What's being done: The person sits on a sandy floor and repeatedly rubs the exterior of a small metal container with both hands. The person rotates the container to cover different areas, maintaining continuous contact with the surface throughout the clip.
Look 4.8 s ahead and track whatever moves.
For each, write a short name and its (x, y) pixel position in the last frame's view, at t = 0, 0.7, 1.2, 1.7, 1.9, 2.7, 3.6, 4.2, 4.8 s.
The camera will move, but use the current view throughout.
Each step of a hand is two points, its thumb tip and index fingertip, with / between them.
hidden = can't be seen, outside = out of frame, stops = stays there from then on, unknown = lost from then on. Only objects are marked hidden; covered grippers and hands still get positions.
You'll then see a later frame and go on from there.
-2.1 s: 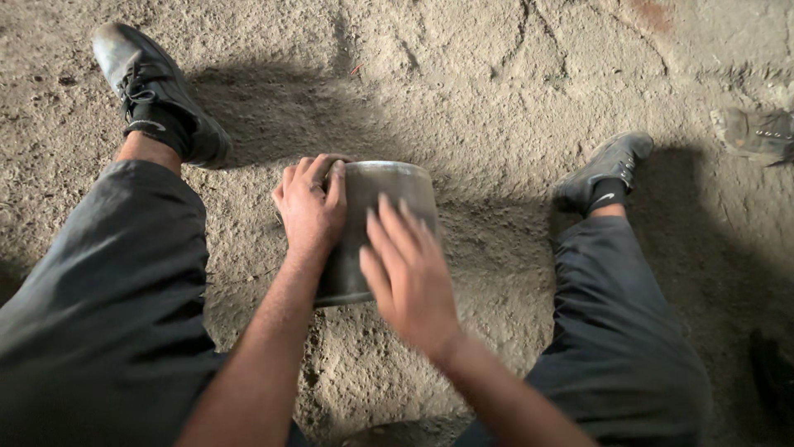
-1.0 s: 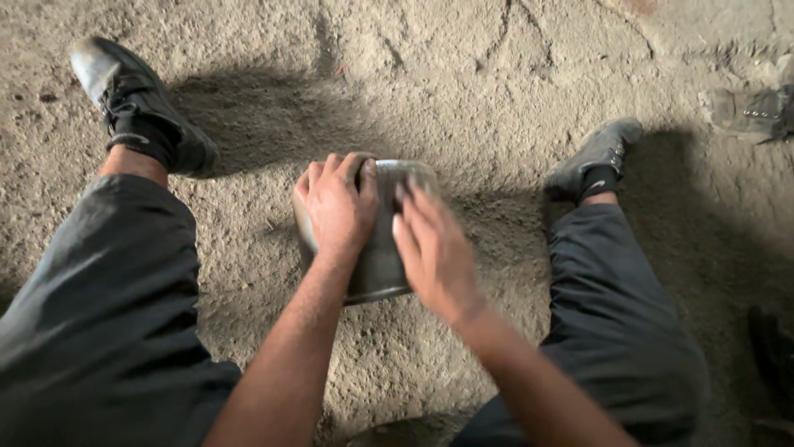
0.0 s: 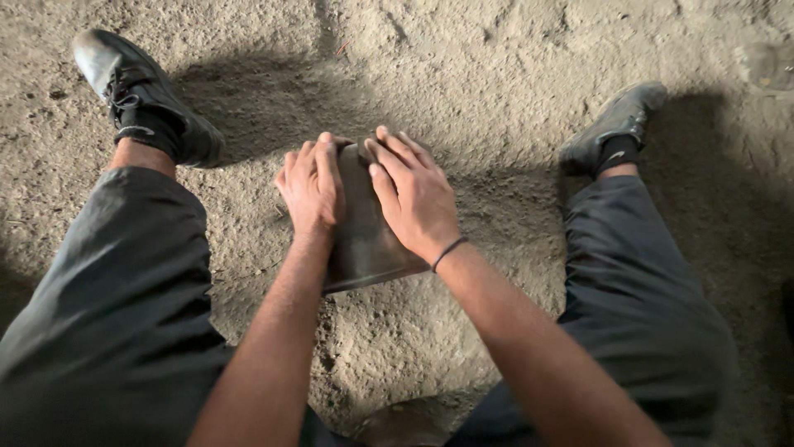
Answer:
round metal container: (367, 216) (371, 216) (371, 214) (371, 216) (381, 214) stops
dark piece of sandpaper: (385, 154) (393, 184) (397, 153) (392, 159) (411, 224) (424, 209) (408, 172) (402, 172) (409, 186)
left hand: (326, 141)/(340, 149) (334, 139)/(345, 150) (345, 137)/(354, 148) (337, 138)/(349, 144) (331, 141)/(345, 146) (348, 143)/(351, 148) (337, 151)/(337, 156) (343, 152)/(340, 156) (351, 149)/(348, 150)
right hand: (375, 177)/(377, 147) (378, 219)/(381, 183) (384, 177)/(390, 144) (373, 185)/(381, 152) (383, 264)/(390, 219) (403, 238)/(407, 199) (393, 198)/(397, 161) (386, 203)/(392, 162) (391, 216)/(393, 174)

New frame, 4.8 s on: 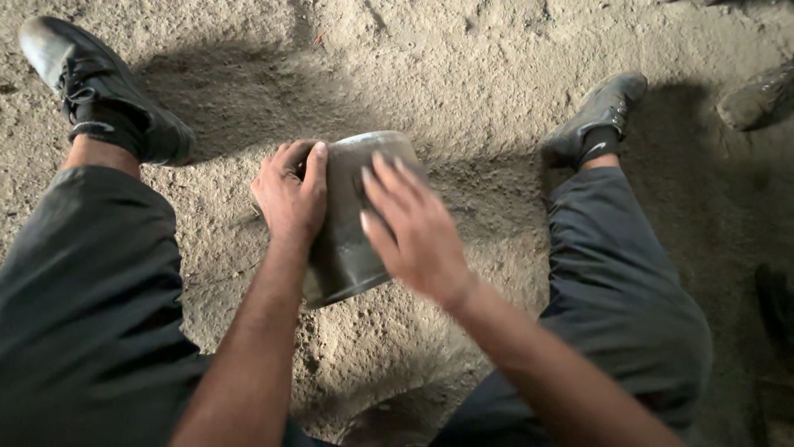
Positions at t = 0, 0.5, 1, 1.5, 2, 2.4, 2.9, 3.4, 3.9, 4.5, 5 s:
round metal container: (354, 216) (367, 210) (374, 211) (371, 212) (371, 216) (374, 217) (379, 228) (385, 227) (383, 213) (385, 210) (388, 207)
dark piece of sandpaper: (383, 184) (394, 149) (381, 154) (375, 186) (380, 218) (376, 186) (383, 225) (376, 223) (376, 235) (367, 208) (355, 160)
left hand: (322, 145)/(321, 145) (353, 125)/(356, 140) (333, 115)/(349, 145) (325, 114)/(349, 139) (329, 123)/(351, 148) (327, 131)/(343, 146) (355, 193)/(321, 153) (415, 232)/(396, 196) (410, 273)/(392, 220) (400, 231)/(366, 189) (404, 197)/(357, 159)
right hand: (365, 215)/(367, 172) (378, 189)/(379, 151) (352, 192)/(355, 154) (349, 232)/(350, 194) (352, 268)/(353, 224) (333, 232)/(333, 190) (385, 259)/(377, 246) (431, 220)/(437, 195) (420, 218)/(433, 181) (424, 218)/(436, 180) (428, 214)/(439, 180)

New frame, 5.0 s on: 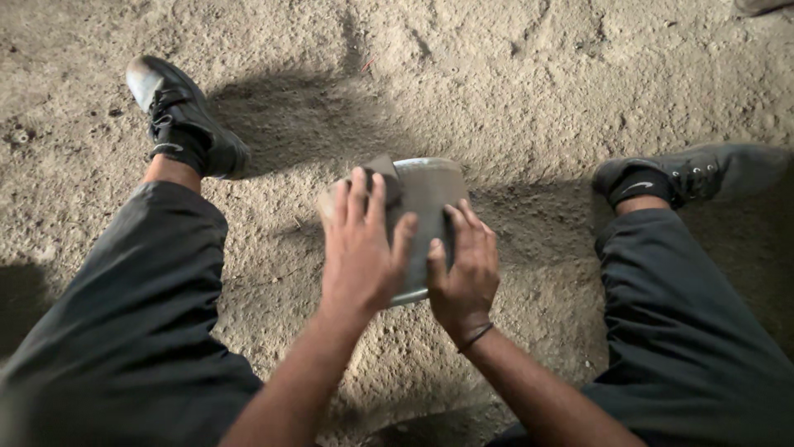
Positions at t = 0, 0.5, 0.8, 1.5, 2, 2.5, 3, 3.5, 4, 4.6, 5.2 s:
round metal container: (399, 232) (402, 230) (408, 231) (414, 227) (416, 227) (416, 232) (422, 230) stops
dark piece of sandpaper: (368, 186) (373, 173) (392, 254) (393, 203) (391, 251) (382, 260) (380, 249) (377, 198) (409, 166) (412, 197) (412, 198)
left hand: (413, 223)/(373, 185) (401, 200)/(369, 162) (440, 287)/(408, 233) (424, 237)/(395, 187) (433, 284)/(405, 227) (414, 299)/(382, 245) (409, 281)/(378, 225) (400, 229)/(374, 186) (441, 201)/(415, 155) (449, 226)/(423, 176) (445, 225)/(423, 180)
right hand: (438, 241)/(453, 208) (441, 246)/(461, 211) (460, 245)/(478, 212) (461, 246)/(484, 219) (462, 243)/(487, 212) (473, 250)/(493, 217) (478, 254)/(501, 225) (468, 253)/(496, 222) (461, 250)/(491, 220) (458, 249)/(484, 214) (461, 246)/(483, 211)

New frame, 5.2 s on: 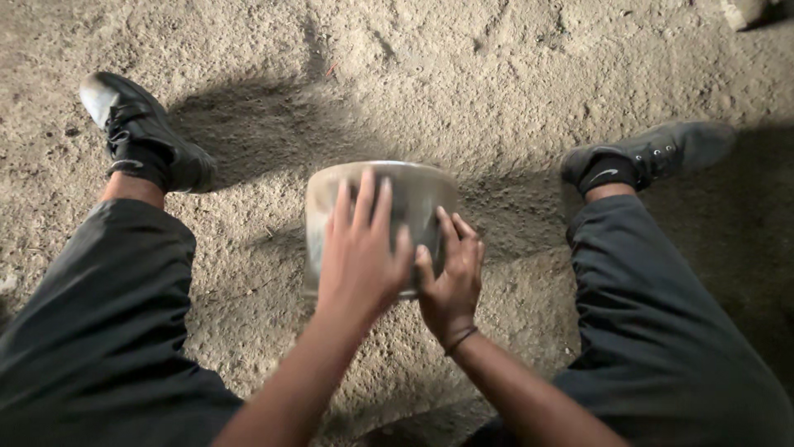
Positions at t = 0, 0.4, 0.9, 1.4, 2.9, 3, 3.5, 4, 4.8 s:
dark piece of sandpaper: (370, 202) (361, 178) (357, 239) (347, 271) (349, 170) (341, 185) (324, 178) (325, 216) (325, 176)
left hand: (404, 227)/(380, 183) (384, 212)/(363, 171) (388, 271)/(370, 222) (391, 307)/(368, 252) (375, 197)/(353, 159) (374, 216)/(348, 174) (346, 197)/(317, 164) (340, 237)/(311, 209) (347, 188)/(317, 161)

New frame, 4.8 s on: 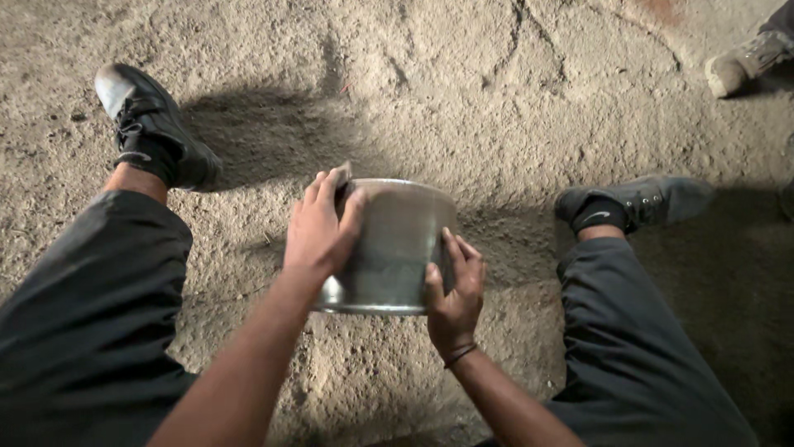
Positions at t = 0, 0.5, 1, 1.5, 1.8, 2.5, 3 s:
round metal container: (382, 246) (382, 246) (381, 240) (387, 249) (383, 243) (364, 278) (357, 276)
dark piece of sandpaper: (339, 187) (342, 215) (363, 250) (375, 257) (378, 197) (358, 260) (362, 263)
left hand: (360, 201)/(331, 172) (385, 249)/(337, 205) (424, 290)/(384, 236) (434, 299)/(398, 241) (431, 230)/(402, 189) (407, 311)/(390, 254) (371, 283)/(366, 264)
right hand: (433, 268)/(449, 233) (427, 268)/(444, 232) (428, 264)/(446, 230) (436, 267)/(446, 232) (437, 258)/(447, 229) (396, 292)/(405, 259) (365, 292)/(368, 263)

